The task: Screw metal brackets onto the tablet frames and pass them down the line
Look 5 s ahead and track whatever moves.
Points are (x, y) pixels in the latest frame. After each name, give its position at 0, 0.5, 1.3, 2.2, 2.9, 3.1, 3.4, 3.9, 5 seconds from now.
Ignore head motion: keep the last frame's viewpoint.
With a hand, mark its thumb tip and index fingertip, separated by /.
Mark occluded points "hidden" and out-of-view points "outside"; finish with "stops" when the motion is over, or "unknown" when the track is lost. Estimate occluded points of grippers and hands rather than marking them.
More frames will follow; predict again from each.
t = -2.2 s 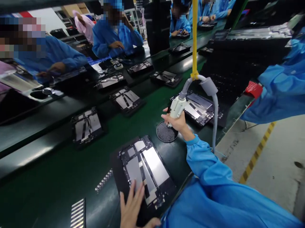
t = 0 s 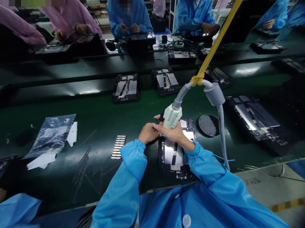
white hanging electric screwdriver: (172, 117) (171, 118) (172, 117) (167, 123) (236, 103) (229, 103) (224, 104) (224, 104) (224, 101)
black strip of small metal brackets: hidden hidden hidden (146, 134) (141, 139) stops
left hand: (161, 133)/(161, 133) (162, 133)/(161, 133) (162, 133)/(162, 133) (147, 137)/(141, 132) (138, 141)/(135, 139) (135, 142)/(132, 139) (133, 141)/(130, 141) unknown
right hand: (152, 127)/(154, 118) (153, 127)/(154, 119) (153, 128)/(154, 119) (152, 131)/(152, 126) (214, 105)/(216, 103) (210, 105)/(212, 102) (208, 105)/(209, 104) (207, 106)/(208, 102) (206, 105)/(207, 101)

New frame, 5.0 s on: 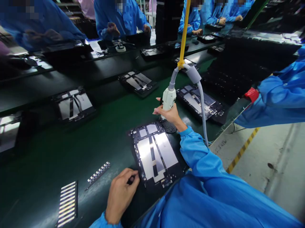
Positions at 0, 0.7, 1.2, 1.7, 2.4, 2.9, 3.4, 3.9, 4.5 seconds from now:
white hanging electric screwdriver: (168, 99) (161, 103) (138, 124) (134, 132) (135, 130) (136, 131) (138, 126) (135, 125) (132, 132)
left hand: (137, 173)/(139, 174) (121, 168)/(125, 164) (118, 177)/(125, 171) (137, 156)/(138, 156) (134, 157)/(136, 157) (134, 157)/(136, 158) (132, 163)/(135, 156) (167, 188)/(164, 173) (170, 187)/(168, 172)
right hand: (154, 109)/(156, 103) (138, 117)/(141, 110) (121, 139)/(122, 134) (112, 152)/(113, 141) (110, 152)/(113, 140) (108, 153)/(114, 140) (113, 146)/(117, 136) (114, 143)/(117, 136) (115, 148)/(117, 140)

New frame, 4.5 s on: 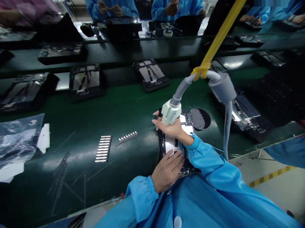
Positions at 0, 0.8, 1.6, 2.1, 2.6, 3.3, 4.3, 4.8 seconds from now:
white hanging electric screwdriver: (171, 113) (233, 139) (196, 123) (191, 119) (233, 100) (216, 96) (189, 103) (162, 104)
black tablet frame with silver panels: (175, 144) (144, 109) (90, 80) stops
black tablet frame with silver panels: (86, 80) (86, 80) (86, 80) (117, 101) (152, 123) (181, 128) (171, 134) (171, 134)
left hand: (185, 175)/(186, 161) (130, 136)/(134, 124) (97, 97)/(102, 89) unknown
right hand: (153, 121)/(155, 115) (238, 157)/(222, 147) (181, 133)/(170, 132) (178, 131)/(170, 119) (209, 100)/(211, 98) (199, 97)/(201, 97) (162, 113)/(164, 105) (144, 116)/(145, 110)

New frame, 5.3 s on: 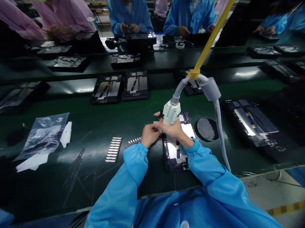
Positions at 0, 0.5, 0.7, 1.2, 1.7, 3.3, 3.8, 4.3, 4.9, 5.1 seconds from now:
white hanging electric screwdriver: (171, 113) (167, 119) (235, 109) (221, 107) (231, 107) (168, 110) (168, 110) (172, 109) (166, 112) (223, 109)
black strip of small metal brackets: (134, 141) (135, 142) (139, 143) (141, 139) (136, 145) stops
left hand: (164, 131)/(162, 131) (130, 146)/(126, 143) (134, 144)/(129, 144) (135, 142)/(133, 143) (127, 147)/(125, 144) (183, 174)/(185, 163) (175, 152)/(173, 142) (181, 110)/(176, 95) (174, 115)/(166, 99) (183, 149)/(179, 133)
right hand: (153, 123)/(154, 116) (153, 127)/(158, 125) (199, 116)/(203, 111) (203, 109)/(205, 107) (206, 108)/(208, 103) (151, 119)/(154, 116) (151, 120)/(153, 113) (151, 122)/(157, 118) (149, 124)/(155, 123) (187, 125)/(184, 118)

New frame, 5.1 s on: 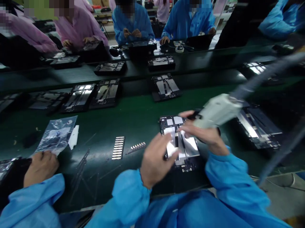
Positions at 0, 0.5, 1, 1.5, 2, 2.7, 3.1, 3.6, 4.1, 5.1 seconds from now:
white hanging electric screwdriver: (217, 112) (262, 174) (193, 139) (189, 136) (253, 115) (226, 109) (239, 111) (211, 117) (169, 114) (164, 120)
black tablet frame with silver panels: (179, 144) (170, 135) (121, 92) stops
black tablet frame with silver panels: (106, 93) (106, 93) (96, 91) hidden hidden (179, 140) (177, 143) stops
left hand: (179, 151)/(175, 135) (154, 159)/(160, 149) (110, 110)/(114, 100) unknown
right hand: (183, 128)/(181, 121) (244, 203)/(233, 190) (179, 156)/(171, 144) (171, 150)/(165, 137) (222, 114)/(225, 114) (208, 111)/(210, 109) (212, 111)/(215, 107) (179, 121)/(182, 113) (152, 124)/(153, 117) (149, 128)/(152, 126)

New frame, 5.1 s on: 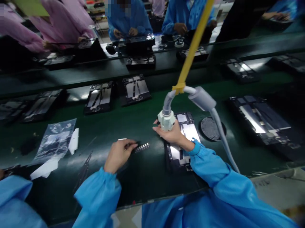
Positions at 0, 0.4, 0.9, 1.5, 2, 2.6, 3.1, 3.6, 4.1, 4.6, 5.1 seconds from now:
white hanging electric screwdriver: (166, 120) (234, 113) (230, 110) (226, 112) (214, 109) (181, 109) (172, 111) (183, 106) (193, 124) (181, 122) (254, 113)
black tablet frame with silver panels: (181, 142) (181, 142) (181, 142) (181, 142) (181, 142) (181, 142) (181, 142) (175, 140) (144, 85) stops
black tablet frame with silver panels: (136, 89) (136, 89) (136, 89) (136, 89) (136, 89) (136, 89) (136, 89) (136, 89) (103, 87) hidden hidden
left hand: (137, 145)/(136, 144) (139, 152)/(134, 151) (137, 154)/(135, 154) (156, 156)/(152, 152) (164, 149)/(162, 150) (154, 149)/(155, 147) (151, 153)/(158, 149) (181, 165)/(183, 157) (124, 105)/(128, 100) unknown
right hand: (151, 129)/(154, 126) (200, 118)/(202, 113) (208, 114)/(210, 109) (205, 115)/(206, 113) (185, 118)/(187, 112) (159, 118)/(162, 113) (154, 120)/(157, 116) (162, 117)/(163, 109) (177, 134)/(178, 119) (171, 134)/(180, 130) (226, 115)/(226, 113)

